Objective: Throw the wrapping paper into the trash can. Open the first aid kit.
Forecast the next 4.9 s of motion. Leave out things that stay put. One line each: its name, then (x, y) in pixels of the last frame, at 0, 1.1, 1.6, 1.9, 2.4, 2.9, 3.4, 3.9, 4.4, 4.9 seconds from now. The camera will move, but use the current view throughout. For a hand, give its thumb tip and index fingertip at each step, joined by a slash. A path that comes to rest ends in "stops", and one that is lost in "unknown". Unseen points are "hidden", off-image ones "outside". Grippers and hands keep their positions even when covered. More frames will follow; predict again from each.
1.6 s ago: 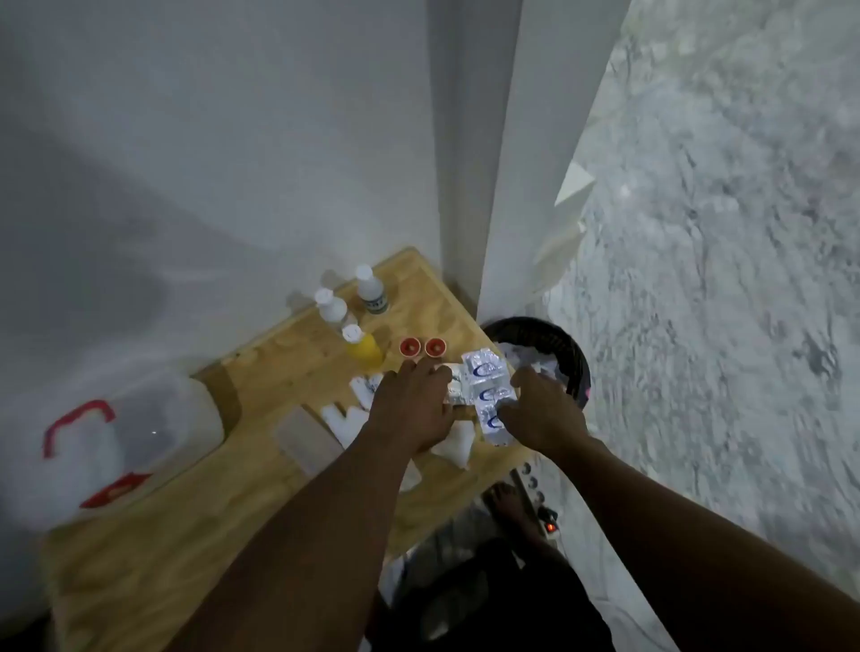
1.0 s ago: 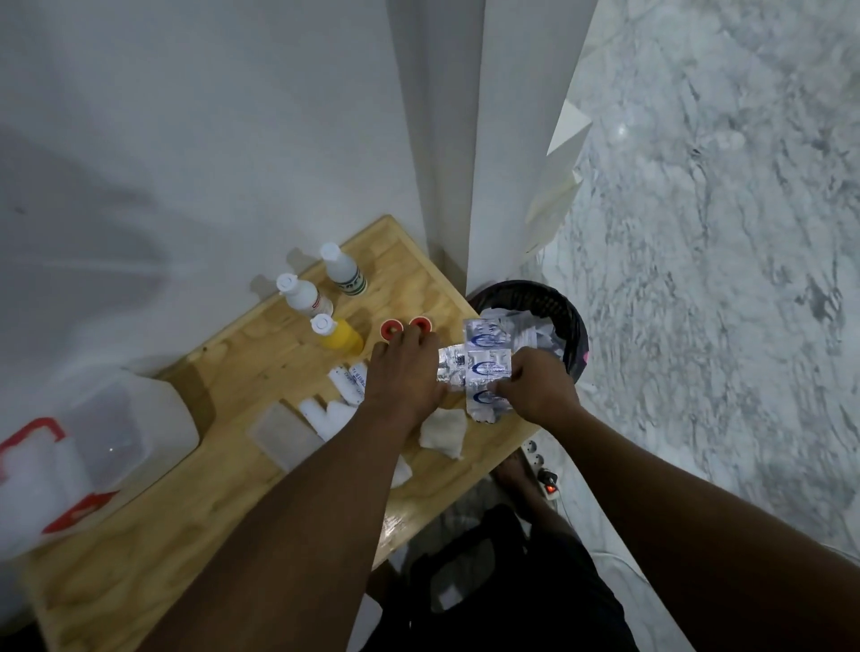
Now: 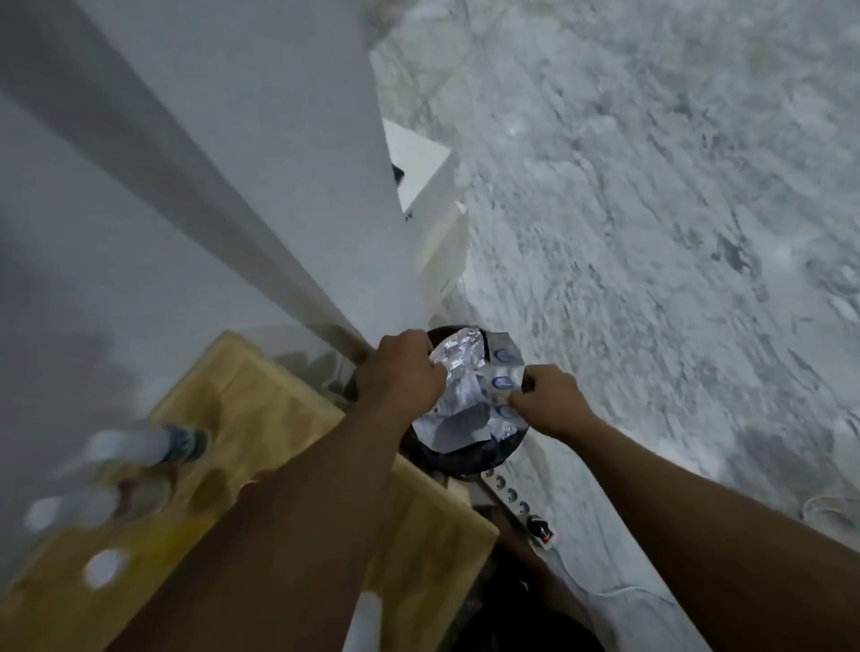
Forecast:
blue-printed wrapping paper: (504, 379) (479, 411) hidden hidden hidden hidden hidden hidden hidden hidden
crumpled shiny wrapping paper: (458, 355) (464, 381) hidden hidden hidden hidden hidden hidden hidden hidden
left hand: (435, 360)/(430, 354) (460, 402)/(449, 392) (435, 363)/(420, 349) (321, 356)/(308, 319) outside outside outside outside outside outside
right hand: (520, 396)/(533, 399) (496, 415)/(506, 420) (460, 350)/(470, 353) (344, 309)/(354, 303) (29, 452)/(44, 440) outside outside outside outside outside

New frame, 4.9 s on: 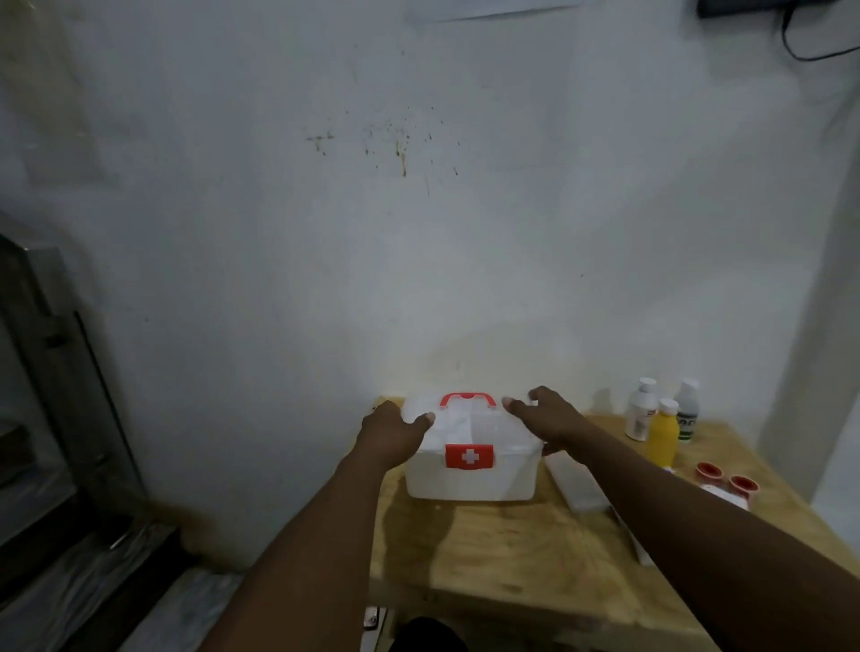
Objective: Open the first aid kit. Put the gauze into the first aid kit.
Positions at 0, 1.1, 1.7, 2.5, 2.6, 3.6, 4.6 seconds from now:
left hand: (432, 410)/(396, 407) (425, 409)/(392, 401) (425, 409)/(390, 400) (460, 435)/(424, 399) (457, 419)/(423, 395) (403, 372)/(404, 390) (400, 402)/(396, 428)
right hand: (504, 396)/(528, 396) (512, 401)/(519, 434) (501, 415)/(495, 448) (508, 400)/(508, 406) (505, 390)/(504, 398) (505, 361)/(499, 354) (546, 430)/(549, 435)

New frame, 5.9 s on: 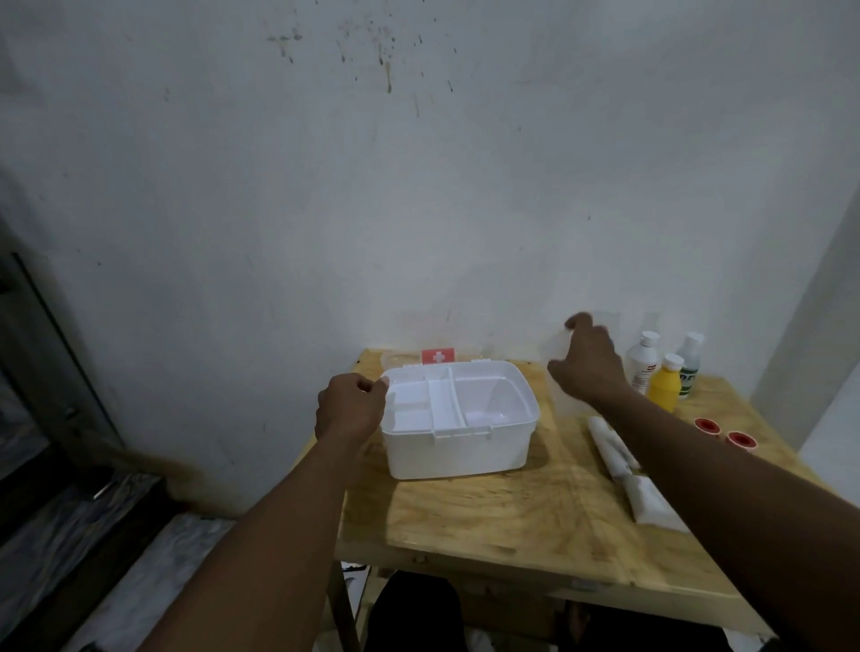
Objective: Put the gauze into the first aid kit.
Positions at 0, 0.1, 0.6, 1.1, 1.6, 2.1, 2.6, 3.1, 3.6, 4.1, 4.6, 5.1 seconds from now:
flat translucent plastic case: (571, 374) (561, 338) (477, 392) (472, 401) (475, 405) (465, 404) hidden hidden hidden hidden hidden hidden
right hand: (554, 364)/(570, 328) (549, 329)/(570, 293) (471, 394)/(484, 360) (469, 412)/(482, 392) (482, 396)/(495, 391) (450, 379)/(464, 403) (450, 347)/(440, 394) (440, 350)/(434, 389) (442, 355)/(442, 396) (443, 351)/(441, 394) (447, 350)/(443, 393) (455, 369)/(464, 393)

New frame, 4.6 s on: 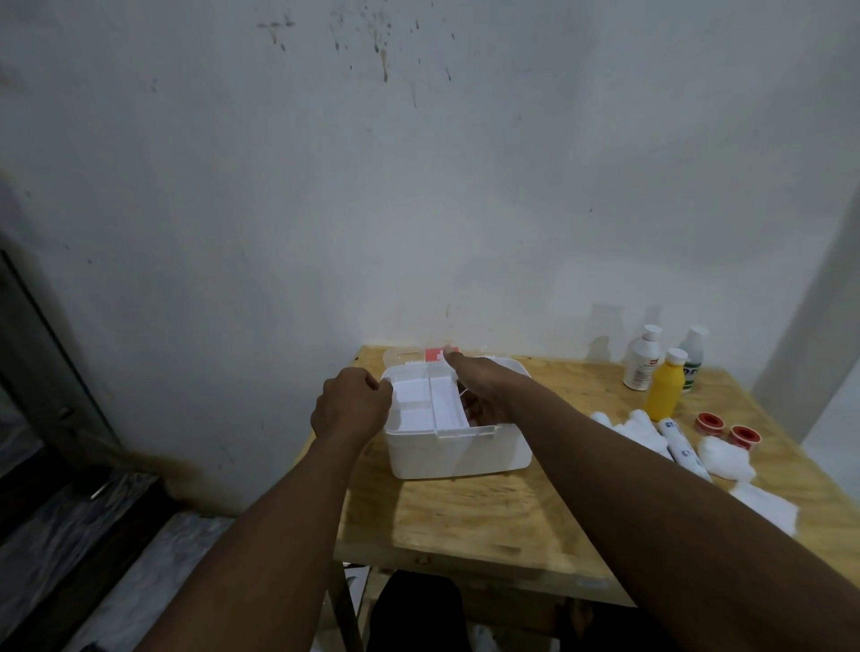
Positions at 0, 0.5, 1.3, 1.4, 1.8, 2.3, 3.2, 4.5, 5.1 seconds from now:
large white gauze pad: (767, 508) (767, 508) (767, 508) (767, 508) (767, 508) (772, 525) (747, 441) (413, 370) (400, 407)
large white gauze pad: hidden hidden (672, 500) (672, 500) (672, 500) (678, 507) (668, 510) (377, 360) (399, 363)
left hand: (383, 376)/(377, 397) (382, 377)/(376, 398) (451, 339)/(440, 340) (502, 343)/(496, 343) (664, 455)/(649, 436) (664, 495)/(657, 485) (658, 509)/(653, 473) (370, 353)/(373, 351) (398, 357)/(392, 355)
right hand: (448, 347)/(444, 390) (456, 366)/(466, 390) (564, 329)/(567, 336) (623, 333)/(625, 342) (767, 489)/(789, 492) (754, 534)/(770, 507) (738, 438)/(738, 426) (425, 366)/(423, 367) (400, 406)/(409, 394)

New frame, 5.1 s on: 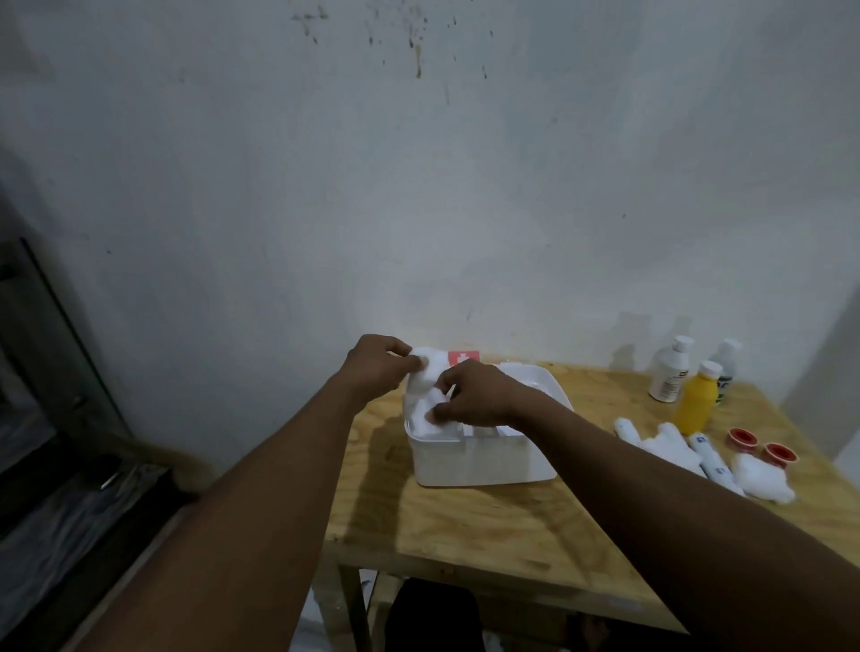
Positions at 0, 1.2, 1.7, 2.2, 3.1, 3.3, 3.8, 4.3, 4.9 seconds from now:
large white gauze pad: (426, 367) (431, 384) (436, 384) (441, 384) (441, 384) (441, 384) hidden hidden hidden
small white gauze pad: (762, 479) (762, 479) (762, 479) (762, 479) (760, 475) (763, 459) (648, 364) (441, 389) (430, 417)
small white gauze pad: (671, 448) (671, 448) (671, 448) (671, 448) (677, 451) (676, 440) (563, 329) (423, 340) (431, 377)
left hand: (425, 360)/(417, 358) (428, 384)/(417, 375) (480, 351)/(470, 337) (664, 429)/(654, 410) (672, 449)/(671, 423) (673, 437)/(676, 420) (555, 326)/(547, 306) (413, 336)/(412, 331) (432, 382)/(429, 371)
right hand: (428, 411)/(435, 399) (437, 420)/(437, 407) (531, 369)/(526, 373) (753, 436)/(757, 446) (772, 486)/(770, 459) (772, 468)/(769, 450) (660, 368)/(662, 349) (446, 385)/(457, 368) (441, 412)/(446, 407)

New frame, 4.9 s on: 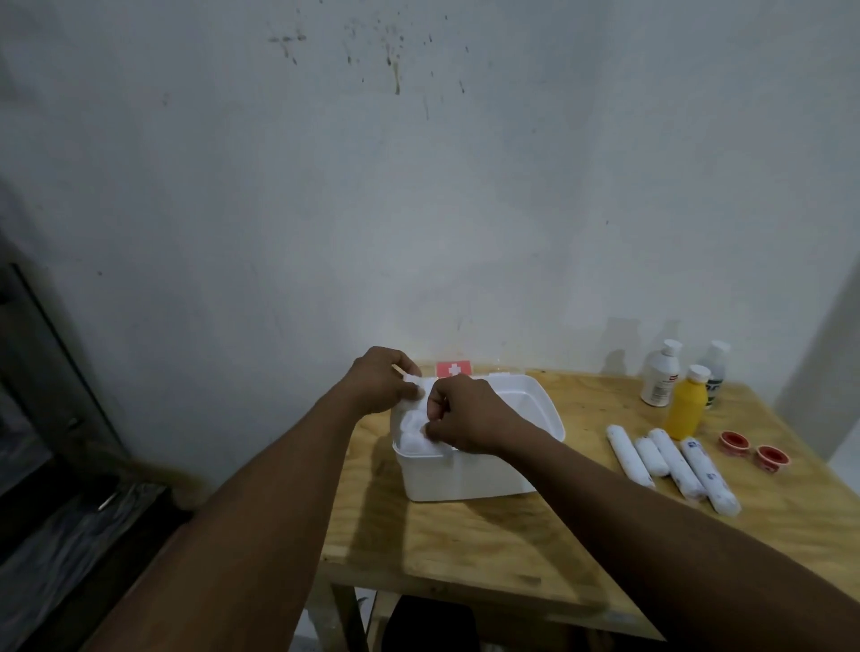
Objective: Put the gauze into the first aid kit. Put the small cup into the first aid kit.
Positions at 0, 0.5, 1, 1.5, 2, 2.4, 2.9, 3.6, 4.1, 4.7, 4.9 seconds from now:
small red cup: (734, 444) (734, 444) (734, 444) (734, 444) (734, 444) (734, 444) (738, 445) (745, 448) (752, 405) (461, 349) (457, 377)
small red cup: (771, 458) (771, 458) (771, 458) (771, 458) (771, 458) hidden hidden (776, 462) (786, 412) (504, 368) (480, 381)
left hand: (420, 395)/(416, 384) (417, 398)/(406, 388) (433, 365)/(418, 353) (581, 352)/(569, 340) (691, 422)/(685, 407) (706, 439)/(704, 428) (679, 430)/(676, 416) (745, 445)/(734, 441) (753, 395)/(734, 387) (466, 350)/(454, 354) (458, 380)/(453, 377)
right hand: (427, 426)/(432, 421) (430, 427)/(431, 429) (460, 391)/(472, 396) (614, 380)/(622, 385) (757, 429)/(759, 432) (761, 451)/(765, 438) (728, 434)/(731, 426) (769, 465)/(771, 458) (772, 413)/(780, 412) (494, 372)/(505, 370) (474, 388)/(479, 381)

